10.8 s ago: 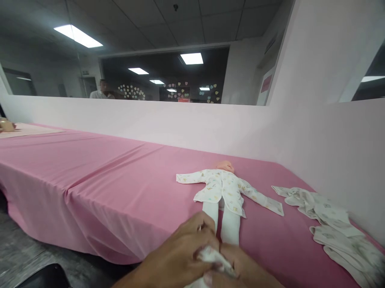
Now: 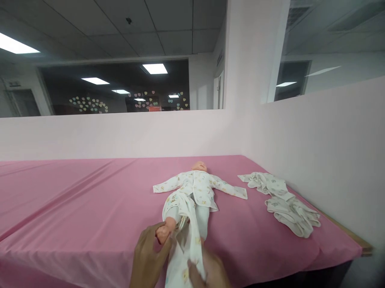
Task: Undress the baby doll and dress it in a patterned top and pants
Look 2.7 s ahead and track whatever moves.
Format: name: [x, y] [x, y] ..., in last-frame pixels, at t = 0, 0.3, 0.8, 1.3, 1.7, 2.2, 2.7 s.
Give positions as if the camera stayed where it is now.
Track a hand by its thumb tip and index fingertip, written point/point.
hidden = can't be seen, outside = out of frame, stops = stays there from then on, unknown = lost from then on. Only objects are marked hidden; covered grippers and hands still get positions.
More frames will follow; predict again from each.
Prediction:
white patterned baby pants: [185, 236] [200, 201] [198, 227] [206, 224] [203, 225] [203, 227] [202, 229]
left hand: [170, 234]/[164, 226] [168, 232]/[164, 230] [176, 223]/[177, 221] [203, 213]/[188, 209] [194, 208]/[192, 202] [186, 198]/[182, 201] [191, 188]/[192, 189]
right hand: [193, 246]/[186, 241] [220, 186]/[212, 181] [215, 253]/[206, 235] [237, 232]/[230, 223] [222, 242]/[216, 224] [207, 203]/[204, 207] [192, 199]/[190, 204]

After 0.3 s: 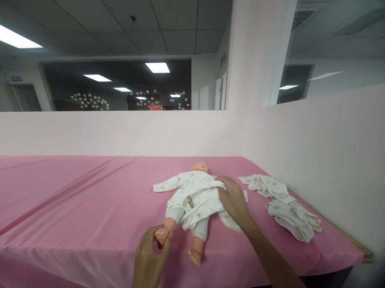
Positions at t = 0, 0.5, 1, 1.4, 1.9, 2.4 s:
white patterned baby pants: [202, 202] [199, 228] [207, 225] [204, 226] [203, 228] [203, 230]
left hand: [168, 232]/[165, 229] [177, 223]/[178, 221] [204, 214]/[189, 209] [195, 208]/[193, 202] [188, 199]/[183, 201] [192, 188]/[193, 190]
right hand: [221, 188]/[214, 182] [215, 255]/[207, 236] [238, 234]/[231, 225] [223, 244]/[217, 225] [208, 204]/[205, 208] [193, 199]/[191, 205]

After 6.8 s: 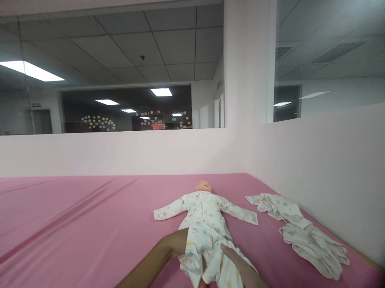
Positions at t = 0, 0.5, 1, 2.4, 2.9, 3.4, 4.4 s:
white patterned baby pants: [209, 256] [213, 256] [215, 267] [243, 287] [236, 274] [230, 265] [235, 257]
baby doll: [203, 222] [203, 222] [203, 222] hidden [209, 218] stops
left hand: [207, 244]/[210, 243] [207, 261]/[210, 252] [209, 246]/[211, 252] unknown

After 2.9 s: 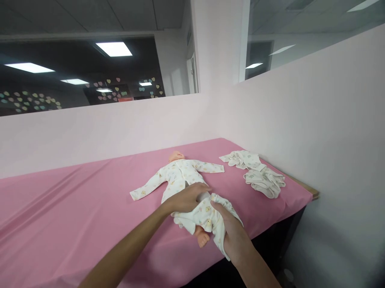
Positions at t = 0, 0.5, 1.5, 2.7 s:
white patterned baby pants: [208, 217] [203, 211] [207, 205] [196, 207]
left hand: [202, 199]/[212, 195] [211, 225]/[215, 220] [199, 204]/[205, 199] [183, 186]/[183, 185]
right hand: [210, 199]/[205, 204] [216, 198]/[207, 203] [217, 220]/[208, 210] [197, 189]/[195, 190]

